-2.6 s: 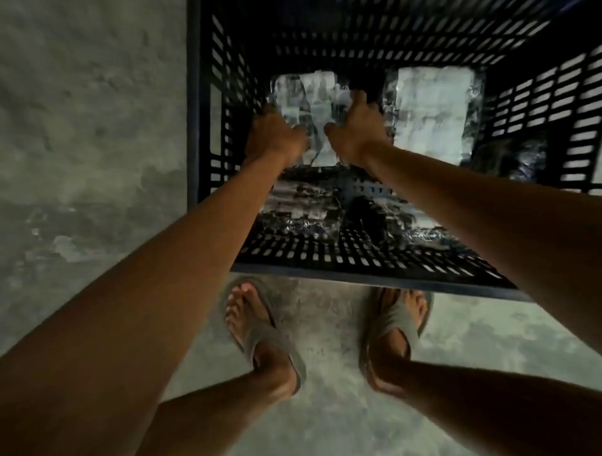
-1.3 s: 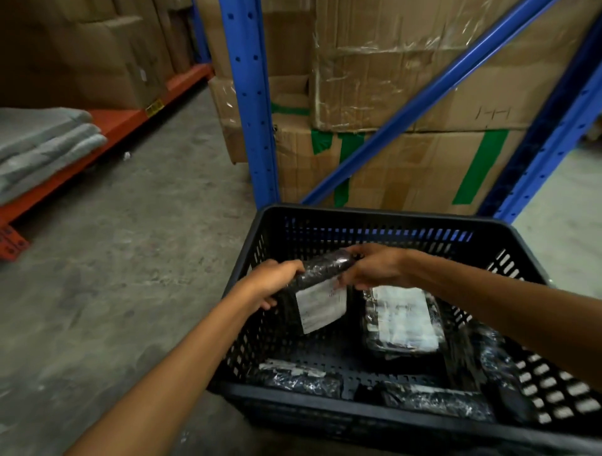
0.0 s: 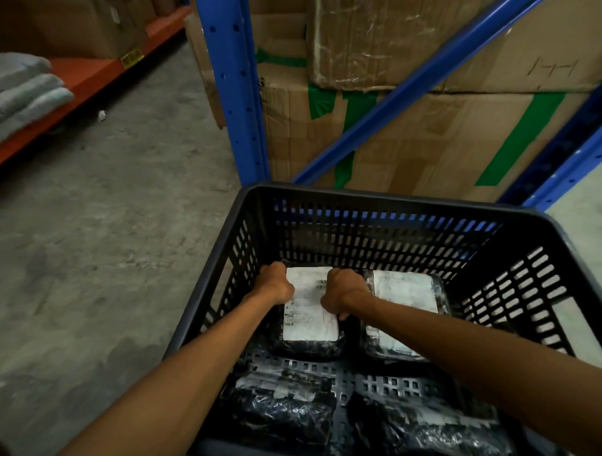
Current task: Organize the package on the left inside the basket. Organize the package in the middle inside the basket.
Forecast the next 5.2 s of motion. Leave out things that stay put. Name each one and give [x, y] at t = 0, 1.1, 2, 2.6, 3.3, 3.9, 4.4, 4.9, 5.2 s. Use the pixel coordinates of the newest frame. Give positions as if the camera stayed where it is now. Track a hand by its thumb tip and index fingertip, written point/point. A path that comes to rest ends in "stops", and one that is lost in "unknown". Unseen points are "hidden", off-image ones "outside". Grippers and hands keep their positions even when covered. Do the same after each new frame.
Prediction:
black wrapped package with white label: [310, 307] [301, 349] stops
black wrapped package with barcode label: [406, 308] [395, 306] [371, 294] [308, 286] [301, 299] [302, 322] stops
wide black package with barcode label: [282, 404] [282, 404] [282, 404] [282, 404] [282, 404] [284, 391] [329, 319] [305, 294] [302, 273]
left hand: [284, 291]/[284, 282] [369, 360]/[374, 287] [335, 211]/[331, 245] [277, 258]/[273, 265] [281, 307]/[292, 286] [248, 412]/[262, 395] [297, 266]/[307, 271] [286, 254]/[274, 257] [290, 261]/[280, 247]
right hand: [330, 296]/[334, 287] [423, 350]/[410, 287] [410, 238]/[396, 246] [319, 271]/[326, 275] [330, 345]/[313, 285] [302, 413]/[301, 403] [366, 255]/[346, 280] [311, 282]/[323, 286] [299, 272]/[342, 250]

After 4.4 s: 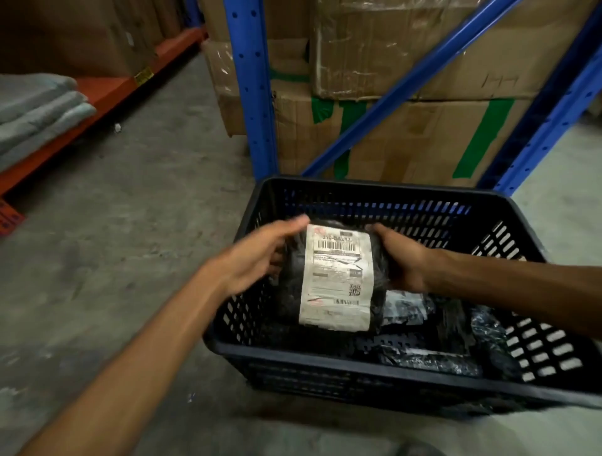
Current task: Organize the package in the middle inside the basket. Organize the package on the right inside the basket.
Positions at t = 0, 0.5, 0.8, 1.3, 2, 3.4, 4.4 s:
black wrapped package with shipping label: [404, 308] [404, 308] [404, 308] [414, 281] [412, 271] [403, 277] [419, 294]
wide black package with barcode label: [334, 277] [313, 264] [309, 251] stops
left hand: [310, 227]/[316, 237] [297, 232]/[286, 236] [299, 240]/[290, 230] [381, 264]/[376, 260] [378, 294]/[369, 272] [367, 273]/[353, 262] [432, 346]/[396, 350]
right hand: [362, 227]/[347, 251] [319, 252]/[328, 257] [307, 249]/[342, 233] [412, 279]/[407, 261] [394, 300]/[398, 274] [397, 272]/[396, 267] [452, 364]/[439, 358]

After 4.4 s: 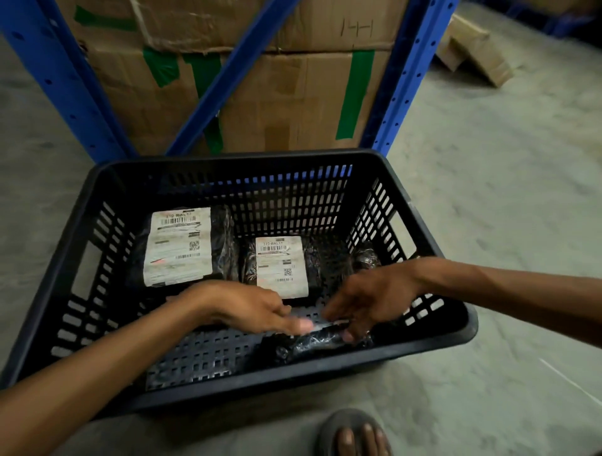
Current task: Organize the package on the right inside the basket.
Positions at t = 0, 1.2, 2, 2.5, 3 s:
black package with plain white label: [318, 340] [299, 267] [280, 254] stops
shiny black plastic-wrapped package: [362, 265] [362, 265] [362, 265] [362, 265] [391, 280]
left hand: [317, 326]/[295, 331] [269, 262]/[259, 256] [252, 267]/[240, 226] [333, 342]/[324, 330] [371, 341]/[363, 334]
right hand: [342, 335]/[333, 330] [313, 270]/[311, 255] [296, 255]/[307, 224] [387, 300]/[361, 294] [394, 306]/[356, 298]

